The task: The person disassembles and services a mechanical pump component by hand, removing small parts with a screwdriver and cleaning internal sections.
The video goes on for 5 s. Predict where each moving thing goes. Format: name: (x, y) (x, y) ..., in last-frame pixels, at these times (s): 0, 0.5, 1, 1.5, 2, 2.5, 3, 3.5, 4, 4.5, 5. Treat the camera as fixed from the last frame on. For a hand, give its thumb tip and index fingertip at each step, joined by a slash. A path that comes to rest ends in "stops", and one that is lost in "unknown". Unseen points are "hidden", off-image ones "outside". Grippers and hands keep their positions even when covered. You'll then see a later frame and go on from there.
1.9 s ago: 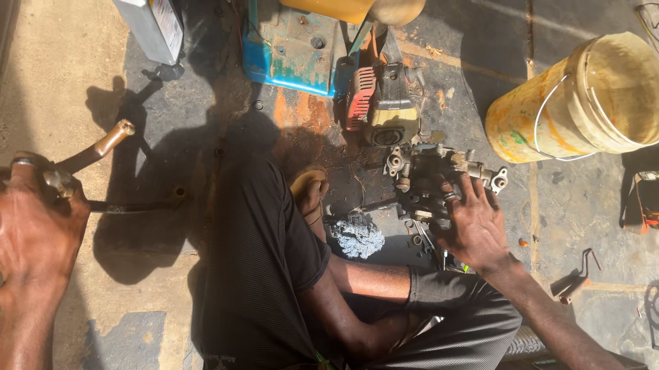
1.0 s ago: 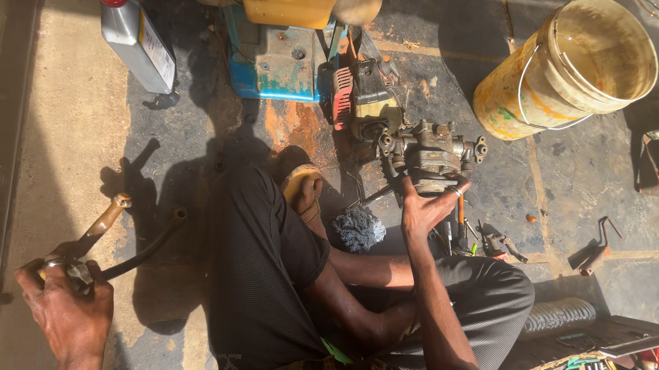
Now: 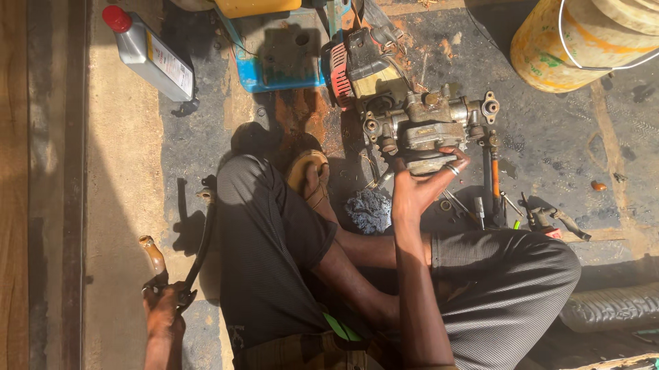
metal pump body: (430, 125) (442, 146) (448, 155) (435, 156) (430, 154) (402, 141) (402, 141) (402, 141) (396, 129) (384, 141) (399, 150)
black metal pipe with amber hose: (177, 290) (194, 315) (171, 295) (181, 260) (217, 253) (360, 246) (376, 269) (374, 245) (365, 248) stops
left hand: (175, 285)/(163, 276) (192, 306)/(200, 302) (199, 273)/(201, 265) (205, 271)/(189, 258) (214, 267)/(186, 246) (358, 315)/(328, 247) (297, 246)/(309, 215) (277, 244)/(292, 248) (283, 258)/(296, 266) (304, 263)/(313, 271) (307, 269)/(314, 278)
right hand: (397, 154)/(443, 148) (408, 179)/(452, 155) (424, 194)/(471, 151) (407, 194)/(450, 169) (401, 187)/(454, 171) (355, 221)/(367, 180) (393, 290)/(362, 252) (471, 217)/(477, 193) (429, 202)/(411, 159) (418, 204)/(384, 145) (424, 207)/(400, 147)

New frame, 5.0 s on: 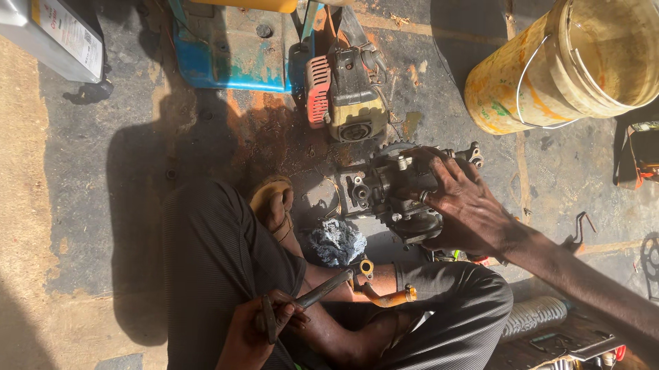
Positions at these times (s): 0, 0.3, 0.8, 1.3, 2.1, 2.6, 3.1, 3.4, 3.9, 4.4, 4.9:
metal pump body: (410, 190) (417, 183) (425, 179) (422, 182) (463, 188) outside (512, 197) (461, 184) (452, 168) (447, 168) (443, 173)
black metal pipe with amber hose: (348, 275) (346, 264) (345, 262) (346, 255) (344, 264) (449, 255) (393, 191) (372, 192) (363, 169) (365, 161) (475, 239)
left hand: (289, 304)/(294, 312) (289, 298)/(294, 307) (284, 287)/(293, 296) (284, 282)/(291, 288) (272, 292)/(280, 298) (324, 253)/(331, 258) (379, 185)/(365, 179) (372, 213)/(360, 188) (366, 173)/(358, 159) (363, 158)/(359, 153) (362, 153)/(362, 147)
right hand: (424, 248)/(410, 186) (397, 241)/(449, 202) (399, 221)/(444, 207) (387, 222)/(438, 211) (465, 229)/(514, 222) (633, 355)/outside (536, 268)/(604, 244) (473, 234)/(524, 220) (453, 211)/(499, 203) (431, 216)/(480, 204) (419, 206)/(460, 205)

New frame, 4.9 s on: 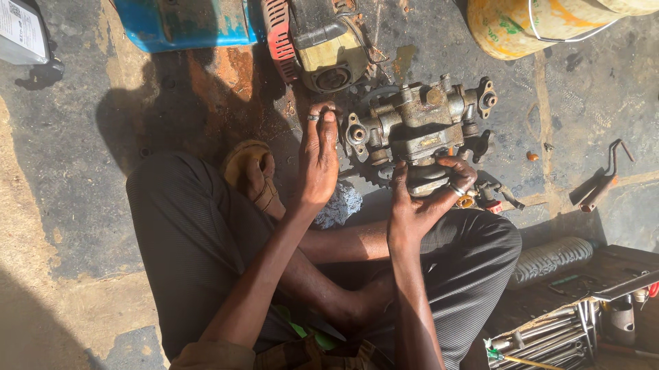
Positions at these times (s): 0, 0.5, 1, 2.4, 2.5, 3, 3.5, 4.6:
metal pump body: (424, 125) (427, 129) (418, 128) (458, 134) (457, 133) (461, 129) (455, 122) (442, 127)
black metal pipe with amber hose: (465, 197) (470, 183) (455, 175) (470, 153) (468, 153) (479, 153) (460, 153) (449, 151)
left hand: (328, 115)/(332, 105) (334, 112)/(342, 99) (333, 101)/(326, 88) (473, 157)/(505, 96) (472, 153)/(504, 94) (475, 161)/(505, 94) (471, 159)/(476, 101) (460, 158)/(466, 113)
right hand: (401, 167)/(445, 161) (392, 167)/(430, 167) (369, 172)/(421, 157) (486, 145)/(488, 115) (487, 143)/(489, 113) (501, 135)/(491, 108) (485, 120)/(467, 121) (490, 112)/(470, 113)

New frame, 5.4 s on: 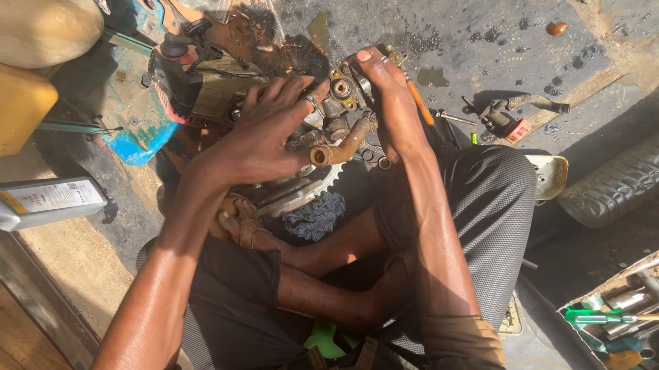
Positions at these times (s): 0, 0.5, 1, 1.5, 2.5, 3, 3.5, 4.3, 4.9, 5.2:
black metal pipe with amber hose: (364, 123) (354, 133) (352, 134) (353, 123) (362, 127) (362, 128) (358, 129) (364, 131) stops
long steel bolt: (457, 119) (457, 119) (457, 119) (457, 119) (457, 119) (457, 119) (440, 113) (400, 99) (410, 104) (401, 99)
left hand: (325, 165)/(323, 85) (348, 177)/(320, 85) (341, 160)/(320, 92) (343, 151)/(323, 80) (369, 139)/(350, 67) (355, 139)/(338, 66) (350, 135)/(333, 64) (351, 138)/(339, 63) (355, 138)/(344, 68) (354, 139)/(344, 69)
right hand: (371, 61)/(364, 57) (377, 67)/(372, 84) (388, 74)/(379, 90) (377, 62)/(362, 63) (383, 78)/(377, 75) (382, 52)/(349, 40) (425, 118)/(422, 109) (427, 88)/(435, 81) (434, 88)/(439, 81) (422, 85)/(430, 79)

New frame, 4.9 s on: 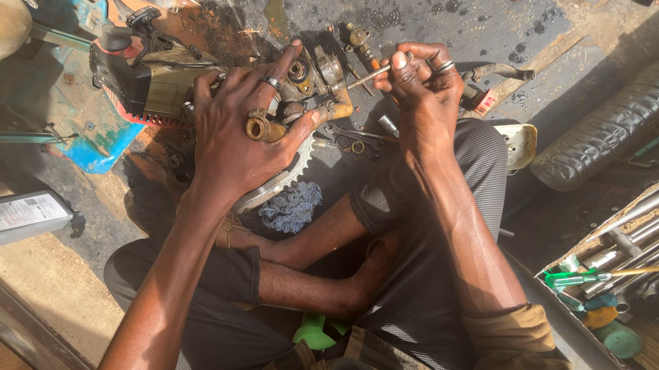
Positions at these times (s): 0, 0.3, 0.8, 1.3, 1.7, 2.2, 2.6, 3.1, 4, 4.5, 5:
metal pump body: (263, 105) (264, 106) (264, 105) (265, 103) (265, 111) (264, 115) (258, 121) (253, 126) (269, 119) (270, 128) (247, 138)
black metal pipe with amber hose: (329, 111) (328, 111) (330, 110) (328, 110) (328, 114) (329, 120) (322, 124) (318, 127) (317, 130) (317, 127) (306, 130)
long steel bolt: (369, 77) (358, 73) (343, 84) (348, 82) (342, 88) (364, 89) (347, 96) hidden hidden hidden hidden
left hand: (318, 120)/(295, 45) (317, 121)/(295, 46) (319, 122)/(298, 44) (321, 138)/(297, 47) (324, 158)/(300, 55) (325, 145)/(315, 77) (324, 145)/(291, 55) (318, 148)/(282, 56) (310, 146)/(287, 65) (312, 137)/(280, 63) (307, 135)/(271, 73)
right hand: (394, 59)/(398, 51) (381, 57)/(388, 49) (342, 76)/(351, 82) (346, 73)/(352, 86) (343, 77)/(348, 93) (342, 88)/(349, 95) (345, 88)/(351, 93) (342, 86)/(349, 87) (309, 117)/(328, 94) (318, 111)/(315, 93) (321, 111)/(317, 93)

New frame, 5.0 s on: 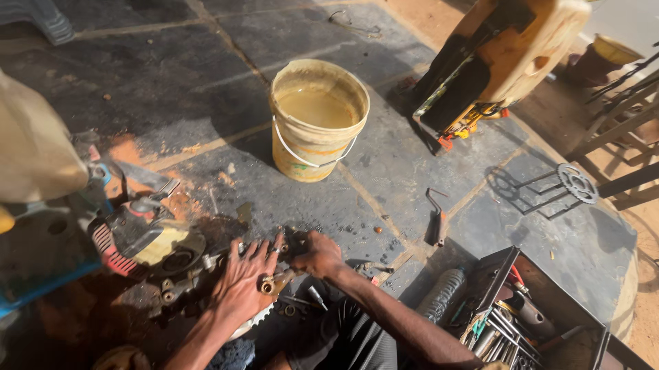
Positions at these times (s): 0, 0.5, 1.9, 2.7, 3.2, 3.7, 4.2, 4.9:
metal pump body: (242, 275) (239, 296) (276, 271) (283, 278) (273, 284) (271, 288) (278, 285) (267, 295)
black metal pipe with amber hose: (288, 275) (291, 286) (318, 273) (320, 277) (317, 281) (312, 286) (318, 283) (307, 297)
long steel bolt: hidden (309, 270) hidden (338, 267) (343, 264) (329, 269) (323, 283) (342, 268)
left hand: (289, 279)/(274, 235) (274, 326)/(280, 243) (301, 304)/(296, 237) (320, 262)/(315, 239) (335, 251)/(317, 248) (345, 247)/(315, 264) (347, 236)/(336, 250) (327, 264)/(349, 251)
right hand: (295, 267)/(292, 255) (312, 265)/(299, 254) (319, 250)/(318, 261) (328, 275)/(331, 262) (355, 255)/(350, 259) (335, 262)/(331, 266) (326, 268)/(323, 272) (357, 259)/(358, 254)

